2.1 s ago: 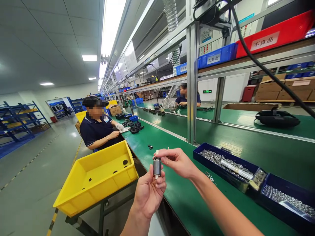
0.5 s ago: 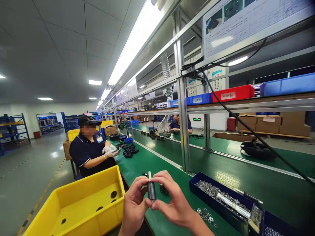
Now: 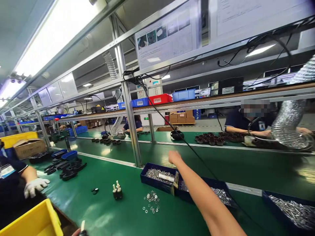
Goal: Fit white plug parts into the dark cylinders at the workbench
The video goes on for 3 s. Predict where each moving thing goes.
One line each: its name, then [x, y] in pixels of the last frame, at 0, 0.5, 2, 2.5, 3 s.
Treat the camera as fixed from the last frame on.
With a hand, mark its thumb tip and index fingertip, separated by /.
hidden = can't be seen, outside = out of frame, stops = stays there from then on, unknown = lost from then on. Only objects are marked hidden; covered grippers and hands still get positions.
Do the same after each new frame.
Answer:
dark cylinder with white shaft: [95, 223] [101, 229] [75, 193] stops
dark cylinder with white shaft: hidden [169, 155] [80, 191] stops
right hand: [164, 158]/[165, 156] [167, 159]/[168, 159] outside/[106, 234] unknown

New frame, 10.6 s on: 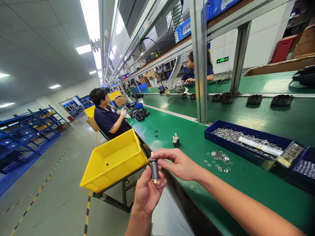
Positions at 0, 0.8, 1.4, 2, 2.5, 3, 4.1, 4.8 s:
dark cylinder with white shaft: [155, 170] [150, 167] [149, 170] [151, 167] [156, 155] [147, 126] stops
small black ring cap: [153, 160] [147, 158] hidden hidden hidden hidden hidden hidden
left hand: [150, 165]/[158, 168] [146, 175]/[149, 164] [147, 180]/[144, 163] [148, 175]/[146, 161] [155, 157]/[151, 147] [148, 126]/[147, 124] [167, 137]/[170, 133] [177, 145]/[173, 135]
right hand: [158, 163]/[151, 159] [154, 182]/[148, 158] [150, 183]/[144, 164] [153, 179]/[147, 163] [161, 169]/[158, 151] [163, 164]/[161, 156] [169, 149]/[168, 152] [175, 136]/[178, 135]

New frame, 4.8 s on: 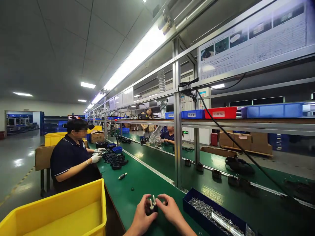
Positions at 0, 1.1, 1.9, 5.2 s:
dark cylinder with white shaft: [151, 208] [150, 207] outside outside
dark cylinder with white shaft: [156, 207] [167, 209] stops
small black ring cap: hidden hidden [155, 218] [151, 233]
left hand: [155, 215]/[153, 198] [154, 208]/[149, 198] outside outside
right hand: [155, 200]/[157, 199] [169, 203]/[170, 205] [153, 221]/[152, 212] [148, 232]/[148, 230]

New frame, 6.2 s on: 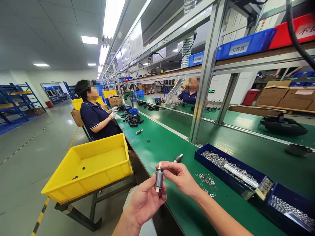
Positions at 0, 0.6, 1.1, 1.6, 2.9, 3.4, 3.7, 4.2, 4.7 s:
dark cylinder with white shaft: [159, 180] [161, 184] [162, 183] [158, 177] [159, 167] [160, 168] [161, 169] [162, 171] [142, 139]
right hand: [165, 172]/[160, 168] [167, 174]/[162, 172] [167, 173]/[163, 173] [159, 190]/[155, 168] [153, 173]/[158, 169] unknown

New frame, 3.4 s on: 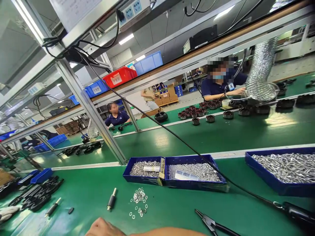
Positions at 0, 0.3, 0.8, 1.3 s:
dark cylinder with white shaft: outside outside outside [56, 219]

